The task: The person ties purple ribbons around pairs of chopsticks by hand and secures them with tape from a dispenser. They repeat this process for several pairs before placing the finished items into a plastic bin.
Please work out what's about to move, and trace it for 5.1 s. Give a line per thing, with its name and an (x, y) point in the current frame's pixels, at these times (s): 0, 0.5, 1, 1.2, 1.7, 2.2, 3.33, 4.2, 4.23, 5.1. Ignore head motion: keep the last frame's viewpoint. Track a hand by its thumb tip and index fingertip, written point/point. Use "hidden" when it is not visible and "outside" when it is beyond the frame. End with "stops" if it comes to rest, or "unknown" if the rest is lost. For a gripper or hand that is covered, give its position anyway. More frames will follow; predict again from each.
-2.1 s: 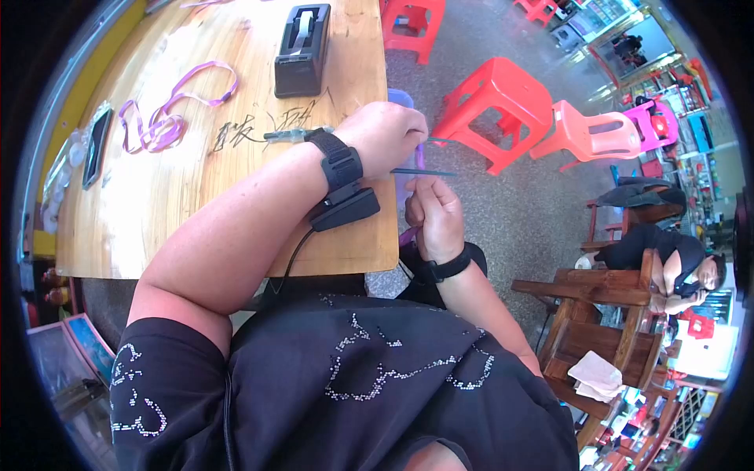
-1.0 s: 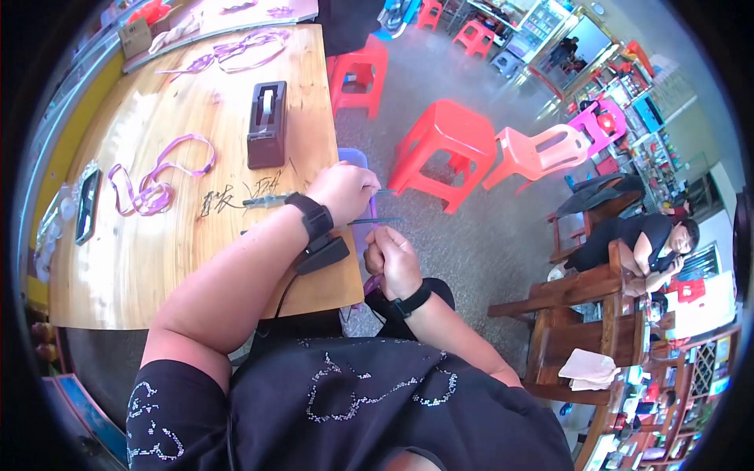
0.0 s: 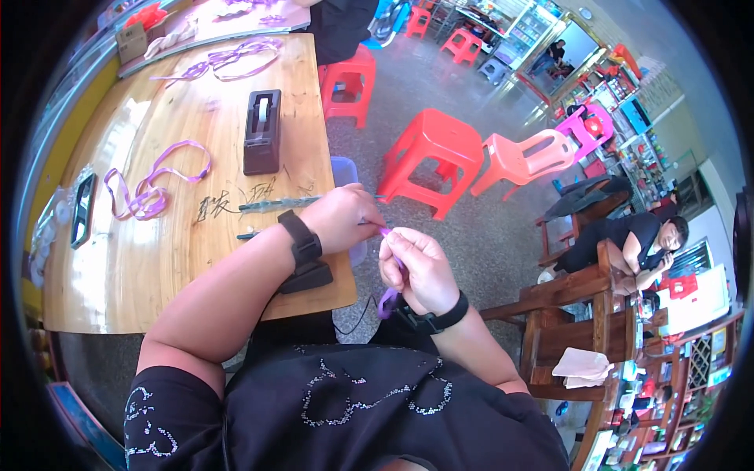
purple ribbon: (388, 239) (371, 200) (371, 208) (371, 205) (373, 198) (373, 200) (371, 206) stops
left hand: (373, 230)/(380, 224) (373, 182)/(375, 190) (378, 176)/(379, 177) (378, 170)/(380, 168) (376, 164)/(375, 165) (379, 168)/(378, 167) (361, 193)/(363, 191) unknown
right hand: (396, 232)/(389, 254) (412, 197)/(406, 192) (373, 194)/(371, 197) (377, 186)/(374, 186) (384, 174)/(380, 176) (381, 173)/(377, 173) (362, 171)/(364, 172) (367, 209)/(359, 201) (365, 210)/(358, 203) (371, 231)/(365, 239)

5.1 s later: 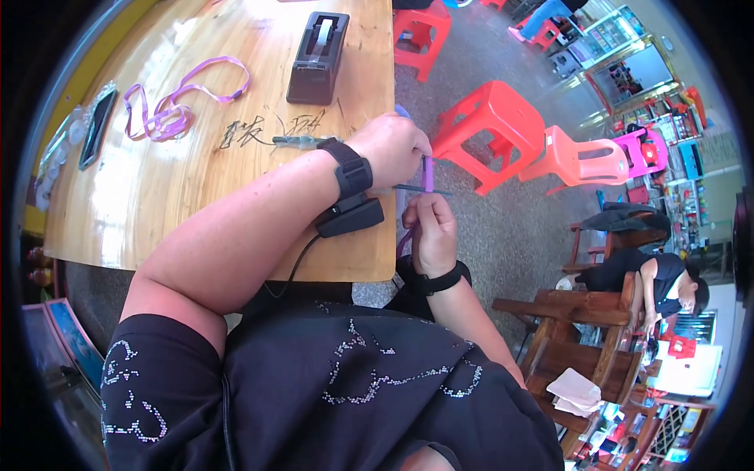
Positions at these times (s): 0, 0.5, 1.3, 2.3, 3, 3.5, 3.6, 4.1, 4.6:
purple ribbon: (428, 175) (429, 179) (425, 188) (434, 200) (426, 189) (426, 174) (428, 173) (428, 198) (454, 253)
left hand: (414, 151)/(424, 154) (415, 156)/(425, 154) (420, 220)/(410, 215) (421, 219)/(419, 209) (418, 233)/(419, 230) (423, 251)/(427, 252) (422, 256)/(427, 259) (413, 203)/(418, 197) (428, 207)/(440, 208)
right hand: (423, 198)/(414, 205) (428, 205)/(416, 212) (425, 226)/(416, 241) (442, 253)/(427, 253) (415, 264)/(401, 271) (426, 194)/(407, 193) (427, 195)/(410, 196) (427, 201)/(418, 212) (448, 216)/(440, 236)

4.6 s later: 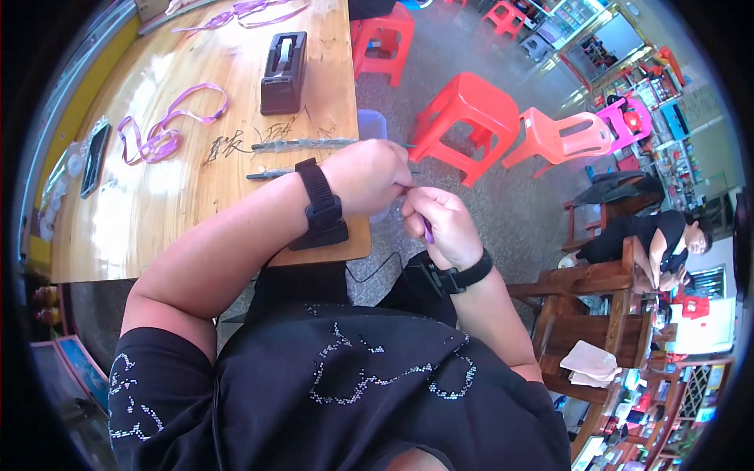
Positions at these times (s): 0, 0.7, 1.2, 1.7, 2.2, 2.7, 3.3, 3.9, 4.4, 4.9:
purple ribbon: (425, 226) (394, 152) (394, 160) stops
left hand: (395, 188)/(406, 188) (397, 124)/(389, 122) (392, 118)/(384, 116) (383, 138)/(383, 144) stops
right hand: (413, 192)/(408, 212) (402, 140)/(396, 138) (390, 135)/(389, 136) (399, 134)/(389, 138) (398, 156)/(386, 149) (400, 153)/(386, 149) (401, 155)/(392, 151) (387, 173)/(389, 169) (399, 176)/(400, 173) (398, 182)/(397, 182)

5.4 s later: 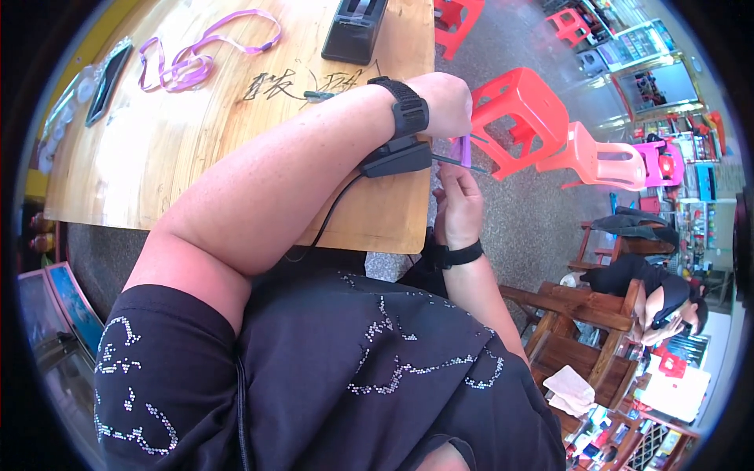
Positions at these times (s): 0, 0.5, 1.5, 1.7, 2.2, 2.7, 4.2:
right hand: (451, 168)/(443, 169) (456, 165)/(452, 168) (460, 175)/(455, 178) (466, 178)/(461, 183) (464, 175)/(460, 178) (481, 175)/(477, 181) (359, 51)/(364, 54)

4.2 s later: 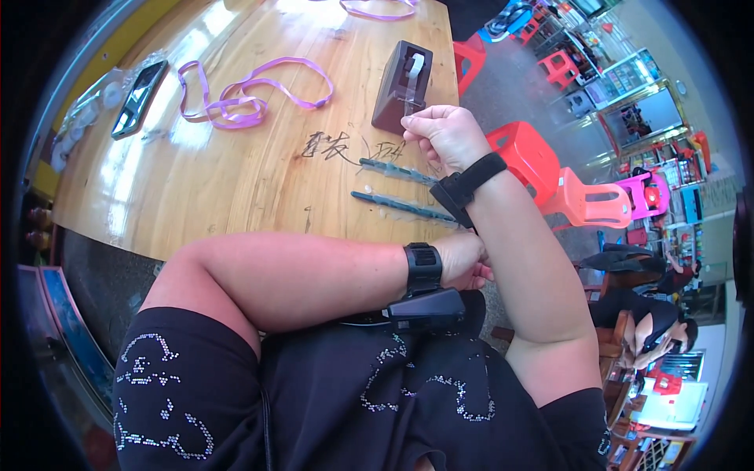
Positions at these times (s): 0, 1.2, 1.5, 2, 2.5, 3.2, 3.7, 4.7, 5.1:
left hand: (497, 252)/(505, 247) (493, 263)/(491, 238) (494, 264)/(494, 242) (496, 260)/(495, 248) (495, 260)/(496, 243) (498, 261)/(497, 248) (496, 261)/(495, 246) (493, 261)/(492, 244) (488, 289)/(503, 280)
right hand: (404, 123)/(408, 126) (483, 205)/(493, 195) (517, 206)/(501, 221) (501, 195)/(475, 212) (494, 210)/(483, 212) (483, 214)/(473, 212) (492, 208)/(481, 213) (495, 205)/(484, 209) (466, 259)/(456, 262)

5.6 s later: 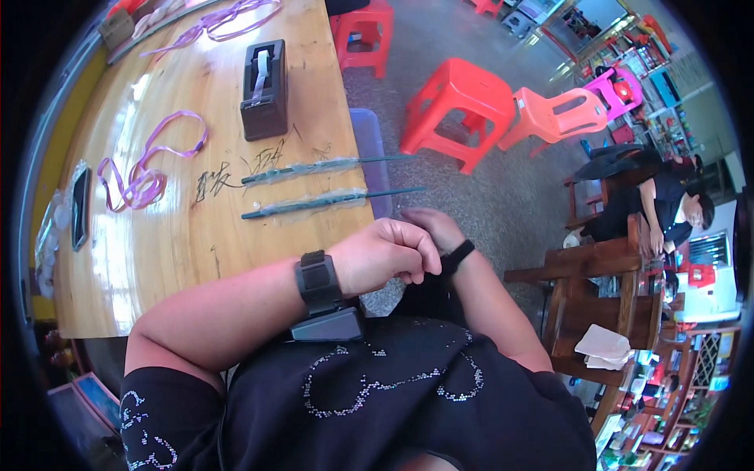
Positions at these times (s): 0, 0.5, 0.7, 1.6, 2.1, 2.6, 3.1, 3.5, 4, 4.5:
left hand: (420, 271)/(433, 271) (413, 269)/(414, 273) (409, 271)/(411, 274) (410, 273)/(410, 278) stops
right hand: (413, 212)/(404, 210) (450, 239)/(441, 239) stops

